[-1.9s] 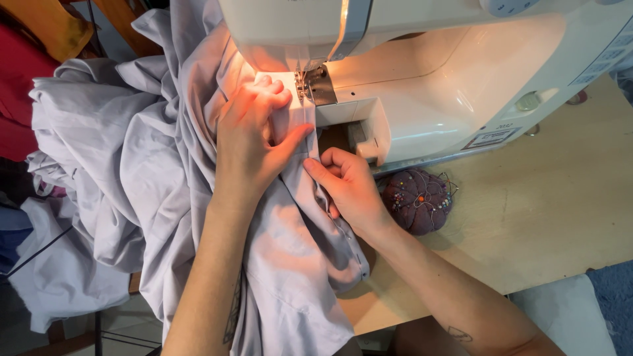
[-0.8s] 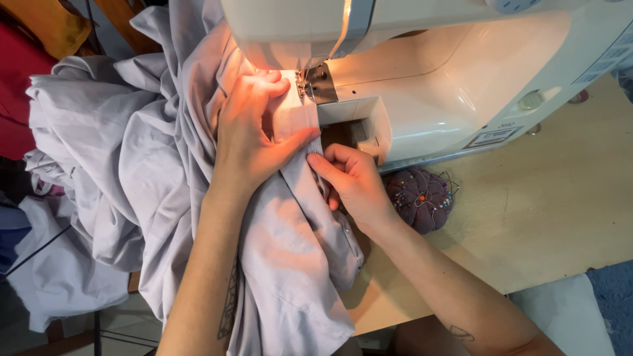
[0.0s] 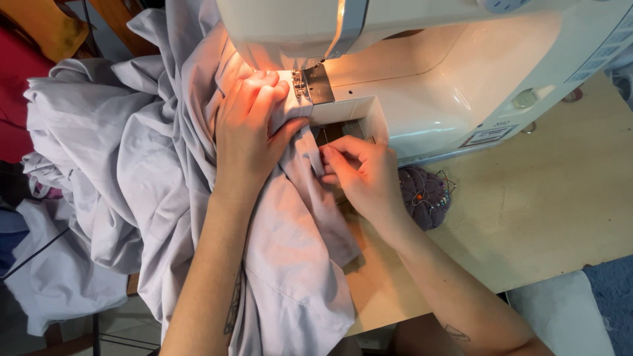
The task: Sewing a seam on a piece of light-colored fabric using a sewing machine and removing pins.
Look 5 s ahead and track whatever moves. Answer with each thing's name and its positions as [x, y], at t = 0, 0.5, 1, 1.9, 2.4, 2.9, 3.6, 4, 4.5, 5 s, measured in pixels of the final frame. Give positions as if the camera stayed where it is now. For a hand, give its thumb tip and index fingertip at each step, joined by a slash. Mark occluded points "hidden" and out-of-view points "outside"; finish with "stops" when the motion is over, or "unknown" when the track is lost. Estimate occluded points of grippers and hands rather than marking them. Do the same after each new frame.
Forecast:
straight sewing pin: [325, 137] [374, 178] [400, 181] hidden hidden hidden hidden hidden hidden hidden
left hand: [307, 117]/[284, 90] [307, 119]/[285, 86] [310, 115]/[285, 93] [309, 116]/[285, 90] [306, 120]/[284, 93] [291, 111]/[282, 86] [300, 129]/[284, 93] [280, 131]/[283, 91] [277, 136]/[281, 91] [269, 128]/[277, 81]
right hand: [328, 150]/[318, 152] [392, 174]/[385, 181] [424, 172]/[420, 185] [429, 178]/[423, 184] [347, 138]/[340, 146] [306, 149]/[322, 131] [305, 150]/[310, 168] [304, 150]/[318, 172] [305, 148]/[319, 170] [305, 140]/[319, 165]

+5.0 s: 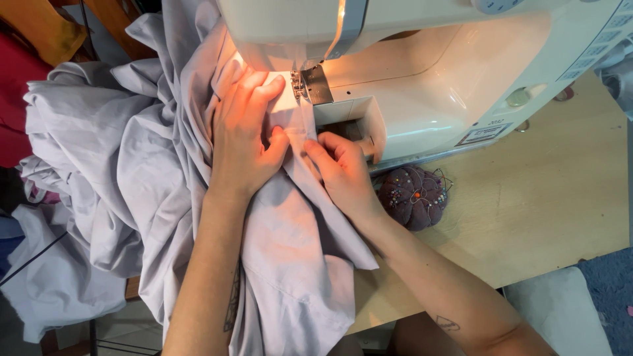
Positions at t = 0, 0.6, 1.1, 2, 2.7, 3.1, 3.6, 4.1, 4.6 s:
left hand: [272, 130]/[279, 84] [261, 128]/[274, 80] [281, 124]/[292, 110] [285, 95]/[280, 110] [287, 91]/[282, 83] [282, 94]/[290, 78] [281, 79]/[271, 92] [276, 81]/[282, 88] [249, 191]/[256, 105]
right hand: [307, 141]/[321, 166] [307, 131]/[321, 157] [309, 131]/[313, 157] [309, 113]/[311, 140] [312, 107]/[312, 135] [309, 111]/[307, 138] [307, 113]/[308, 139] [306, 119]/[331, 147] [306, 162]/[308, 169]

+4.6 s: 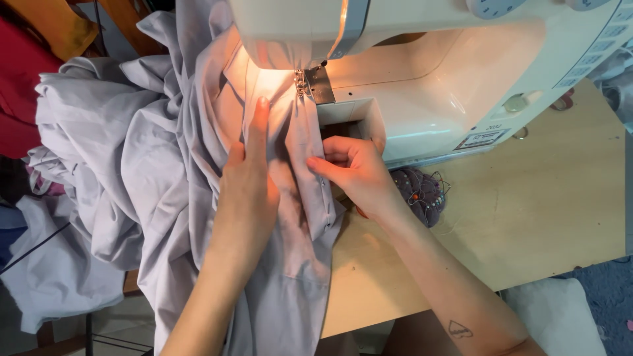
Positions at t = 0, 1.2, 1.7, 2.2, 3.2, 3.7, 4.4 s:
light lavender fabric garment: [200, 176] [196, 160] [196, 155] stops
left hand: [251, 186]/[260, 103] [289, 89]/[268, 66] [281, 98]/[279, 90] [285, 84]/[280, 90] [280, 73]/[266, 95] [295, 97]/[291, 80] [289, 94]/[285, 80]
right hand: [308, 160]/[309, 166] [313, 161]/[312, 167] [311, 164]/[311, 173] [313, 158]/[306, 167] [313, 153]/[314, 146] [317, 158]/[317, 157] [325, 162]/[312, 157]

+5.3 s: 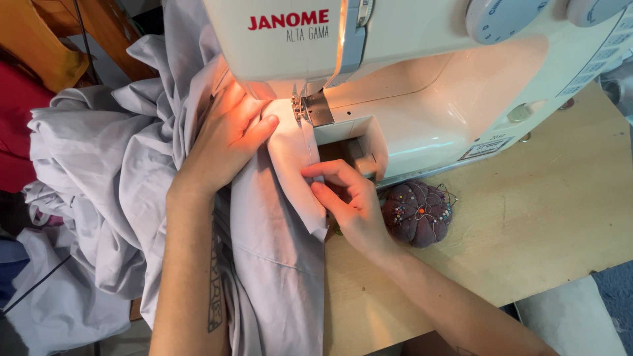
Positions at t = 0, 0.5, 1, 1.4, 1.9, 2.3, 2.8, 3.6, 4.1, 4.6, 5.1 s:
straight sewing pin: [315, 167] [315, 167] [315, 167] [315, 167] [315, 167] [301, 150] [308, 150] [345, 143] [404, 197] hidden hidden
left hand: [272, 120]/[272, 115] [296, 137]/[252, 143] [281, 166]/[250, 148] [278, 132]/[251, 134] [274, 127]/[265, 126] [306, 133]/[257, 141] [307, 129]/[250, 136] [307, 139]/[263, 130] [306, 140]/[257, 140] [302, 141]/[263, 138] [304, 139]/[264, 134]
right hand: [315, 185]/[303, 172] [318, 178]/[307, 173] [312, 173]/[308, 173] [316, 165]/[309, 163] [302, 158]/[313, 161] [301, 156]/[312, 161] [310, 162]/[315, 166] [355, 148]/[351, 147] [430, 195]/[421, 206] [437, 208]/[426, 201] [323, 174]/[327, 142]

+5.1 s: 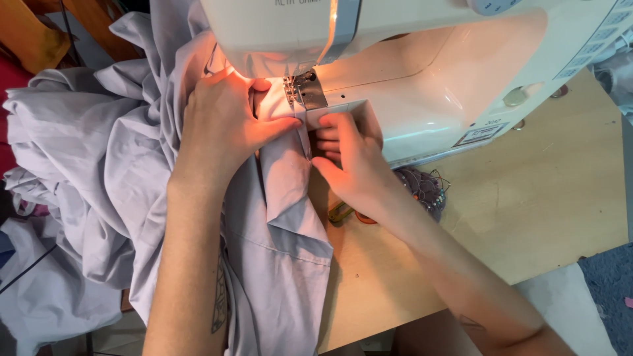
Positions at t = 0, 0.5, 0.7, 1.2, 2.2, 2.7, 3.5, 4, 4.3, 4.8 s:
left hand: [296, 124]/[255, 118] [274, 101]/[243, 124] [262, 114]/[264, 94] [238, 136]/[262, 88] [212, 118]/[257, 85] [251, 86]/[251, 87] [303, 109]/[246, 110] [303, 113]/[285, 106] [299, 118]/[274, 111] [294, 114]/[273, 97]
right hand: [316, 160]/[320, 127] [303, 168]/[314, 173] [305, 169]/[322, 174] [304, 169]/[315, 174] [304, 168]/[314, 178] [305, 169]/[321, 178] [309, 170]/[320, 179] [309, 165]/[317, 178] [307, 163]/[312, 176] [305, 162]/[306, 173]

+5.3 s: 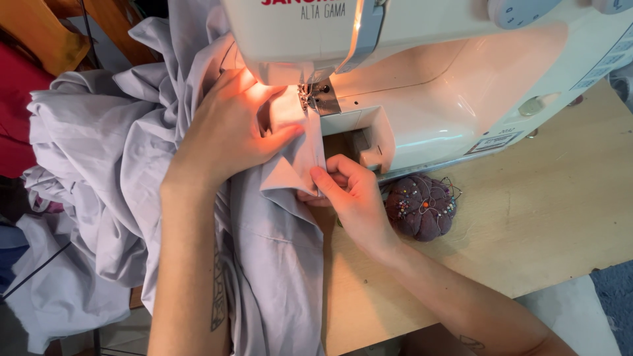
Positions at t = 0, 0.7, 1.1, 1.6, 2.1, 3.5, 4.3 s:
left hand: [298, 131]/[279, 117] [284, 198]/[285, 87] [287, 197]/[284, 86] [301, 124]/[294, 116] [311, 134]/[295, 105] [280, 91]/[273, 123] [304, 155]/[260, 137]
right hand: [315, 171]/[316, 186] [311, 178]/[303, 180] [313, 183]/[323, 169] [318, 183]/[327, 187] [320, 185]/[321, 189] [315, 162]/[315, 159] [309, 153]/[321, 159]

